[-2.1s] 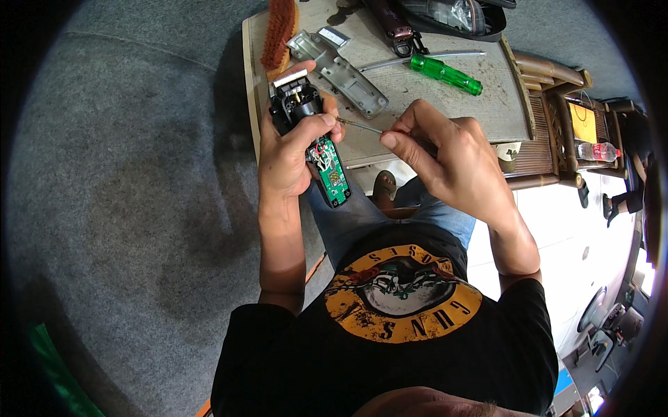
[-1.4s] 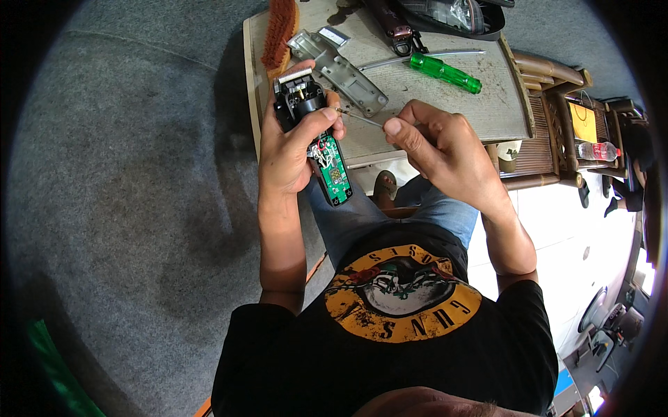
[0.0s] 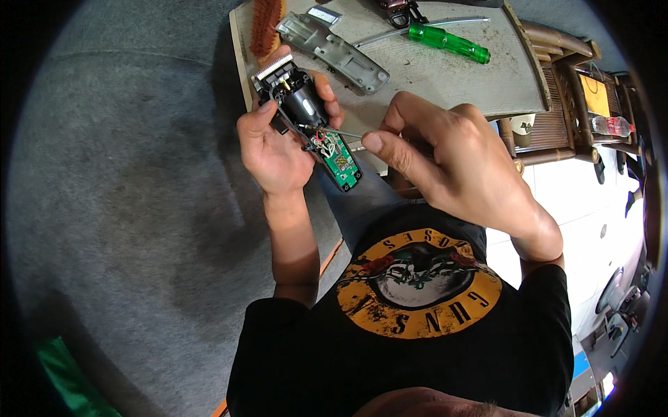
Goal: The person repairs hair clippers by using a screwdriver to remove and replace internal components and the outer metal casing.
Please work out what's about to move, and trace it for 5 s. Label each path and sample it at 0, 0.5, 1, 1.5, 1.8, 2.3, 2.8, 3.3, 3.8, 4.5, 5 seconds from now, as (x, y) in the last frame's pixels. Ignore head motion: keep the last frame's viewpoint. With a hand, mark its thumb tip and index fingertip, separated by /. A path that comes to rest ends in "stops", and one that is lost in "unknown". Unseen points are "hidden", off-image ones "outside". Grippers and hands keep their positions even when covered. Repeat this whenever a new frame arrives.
black hair clipper body with green circuit board: (310, 123) (284, 117) (278, 126) (267, 126) (264, 121) (265, 122) (267, 122) (282, 119) (298, 113) (315, 107) (314, 112)
small screwdriver with red and black handle: (355, 136) (361, 143) (356, 157) (377, 101) (400, 87) (413, 76) (436, 81) (417, 182) (543, 97) (461, 32) (458, 45)
left hand: (259, 103)/(287, 47) (219, 133)/(217, 51) (237, 161)/(177, 73) (206, 168)/(182, 78) (196, 152)/(183, 75) (195, 155)/(185, 76) (193, 159)/(184, 76) (203, 136)/(222, 49) (222, 109)/(256, 55) (248, 92)/(289, 45) (247, 99)/(287, 42)
right hand: (377, 144)/(401, 142) (390, 160)/(422, 155) (385, 172)/(417, 162) (396, 117)/(428, 118) (414, 96)/(437, 103) (427, 86)/(445, 94) (450, 91)/(455, 101) (436, 200)/(432, 189) (554, 118)/(531, 101) (463, 43)/(461, 41) (456, 57)/(460, 54)

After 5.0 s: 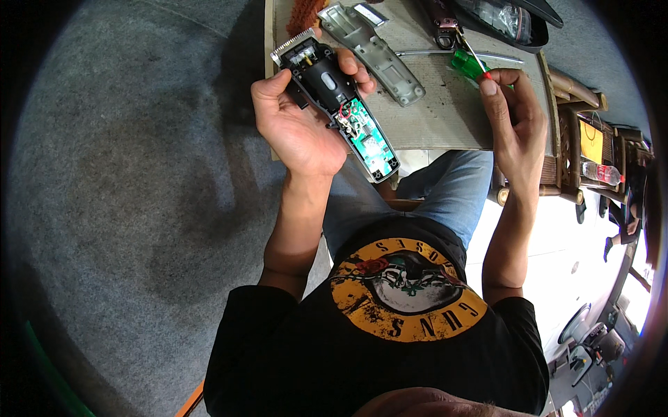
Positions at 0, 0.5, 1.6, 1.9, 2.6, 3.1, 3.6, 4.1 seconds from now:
black hair clipper body with green circuit board: (337, 104) (342, 107) (349, 100) (365, 95) (364, 94) (350, 99) stops
left hand: (272, 75)/(327, 28) (270, 78)/(326, 32) (281, 67)/(345, 28) (303, 48)/(358, 19) (303, 46)/(356, 18) (290, 57)/(343, 23) (284, 62)/(335, 28) (286, 57)/(337, 27)
right hand: (483, 84)/(484, 81) (483, 89)/(485, 85) (493, 73)/(495, 84) (498, 65)/(499, 79) (500, 61)/(502, 74) (492, 67)/(493, 81) (487, 81)/(488, 78) (486, 83)/(489, 80)

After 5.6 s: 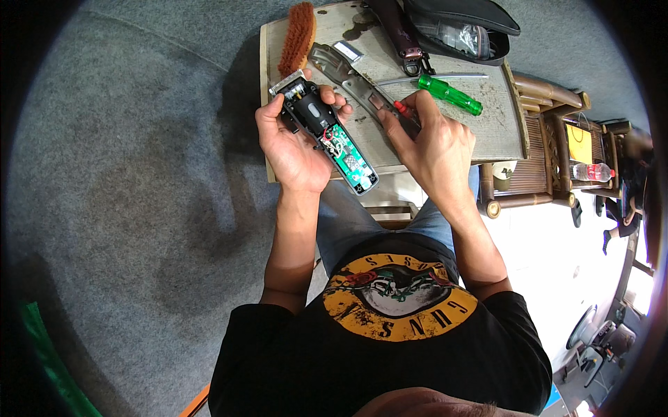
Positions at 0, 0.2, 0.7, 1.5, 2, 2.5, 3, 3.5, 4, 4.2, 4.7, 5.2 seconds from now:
black hair clipper body with green circuit board: (325, 132) (327, 131) (325, 129) (299, 146) (307, 144) (313, 141) (313, 141) (315, 139) (309, 145) (310, 144) (306, 147) (299, 151)
small screwdriver with red and black handle: (400, 107) (401, 106) (398, 105) (413, 100) (520, 113) (396, 103) (417, 84) (402, 109) (362, 121) (358, 116) (351, 110) (341, 108)
silver metal clipper casing: (352, 83) (352, 81) (350, 84) (352, 85) (352, 85) (352, 83) (380, 56) stops
left hand: (273, 97)/(312, 72) (273, 95)/(313, 71) (272, 96)/(311, 70) (242, 115)/(285, 73) (253, 110)/(294, 74) (266, 108)/(305, 73) (266, 108)/(305, 72) (262, 105)/(298, 72) (250, 114)/(286, 77) (251, 115)/(286, 77) (246, 120)/(278, 80) (238, 129)/(264, 89)
right hand: (384, 115)/(412, 114) (386, 114)/(414, 114) (383, 112)/(411, 112) (397, 107)/(420, 111) (505, 103)/(489, 116) (383, 110)/(409, 109) (405, 87)/(423, 92) (379, 114)/(398, 109) (352, 133)/(360, 120) (350, 129)/(357, 116) (345, 119)/(357, 110) (340, 117)/(349, 111)

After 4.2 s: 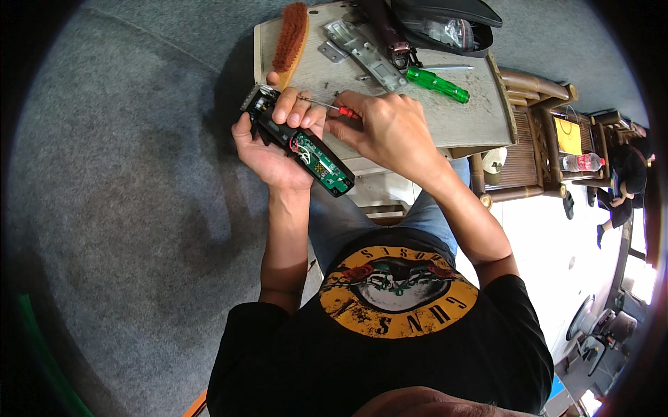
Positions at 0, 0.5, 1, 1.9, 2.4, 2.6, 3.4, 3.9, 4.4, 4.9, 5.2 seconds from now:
black hair clipper body with green circuit board: (297, 140) (294, 143) (287, 147) (307, 128) (308, 133) (308, 133) (310, 129) (313, 126) (309, 132) stops
small screwdriver with red and black handle: (345, 112) (337, 106) (328, 104) (395, 85) (411, 81) (415, 78) (418, 79) (430, 91) (398, 150) stops
silver metal clipper casing: (365, 55) (365, 55) (365, 55) (360, 51) (371, 47) (374, 43) (376, 43) (346, 66) (321, 121) stops
left hand: (239, 113)/(273, 74) (234, 118)/(265, 77) (226, 127)/(251, 86) (257, 97)/(293, 68) (256, 101)/(300, 69) (257, 100)/(300, 68) (258, 98)/(299, 69) (258, 92)/(296, 69) (252, 88)/(292, 70) (295, 85)/(299, 63) (297, 84)/(299, 64)
right hand: (338, 124)/(344, 112) (332, 115)/(344, 106) (327, 114)/(336, 107) (387, 89)/(398, 76) (398, 83)/(408, 81) (402, 81)/(411, 83) (403, 78)/(413, 83) (405, 92)/(397, 106) (376, 151)/(367, 158) stops

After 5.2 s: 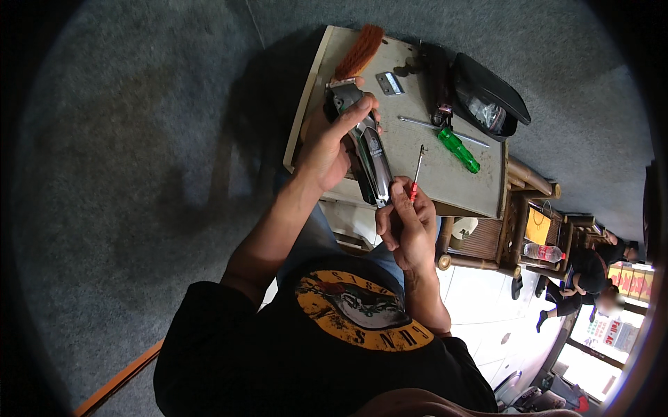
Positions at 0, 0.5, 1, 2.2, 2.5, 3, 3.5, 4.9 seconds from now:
black hair clipper body with green circuit board: (350, 148) (346, 149) (346, 148) (347, 142) (349, 141) (350, 141) (361, 144) (369, 143)
small screwdriver with red and black handle: (413, 190) (409, 195) (429, 197) (405, 167) (404, 166) (403, 166) (409, 166) (448, 154)
silver metal clipper casing: (365, 144) (360, 146) (360, 147) (361, 137) (363, 135) (364, 131) (373, 131) (427, 124)
left hand: (361, 100)/(364, 83) (368, 107)/(361, 84) (365, 108)/(359, 84) (342, 93)/(354, 81) (342, 94)/(351, 82) (355, 111)/(344, 74) (363, 106)/(347, 74) (350, 96)/(359, 75)
right hand: (400, 183)/(386, 187) (393, 191)/(379, 202) (408, 186)/(403, 198) (377, 173)/(391, 151) (376, 173)/(391, 148) (377, 172)/(389, 151) (388, 169)/(396, 152) (446, 161)/(417, 151)

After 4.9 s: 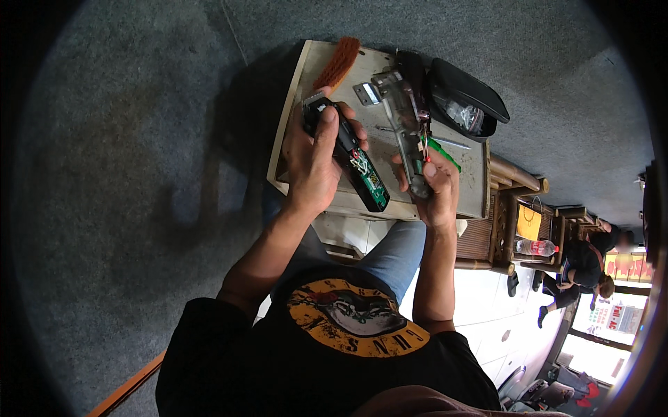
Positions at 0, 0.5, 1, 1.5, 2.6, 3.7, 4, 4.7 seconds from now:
small screwdriver with red and black handle: (427, 158) (419, 166) (413, 176) (403, 177) (399, 175) stops
silver metal clipper casing: (404, 130) (386, 128) (372, 144) (364, 146) stops
left hand: (326, 108)/(335, 88) (357, 131)/(334, 89) (361, 129)/(334, 85) (347, 124)/(331, 85) (340, 115)/(329, 83) (350, 118)/(331, 80) stops
right hand: (425, 165)/(396, 158) (402, 174)/(395, 159) (387, 185)/(392, 154) (376, 187)/(386, 162) stops

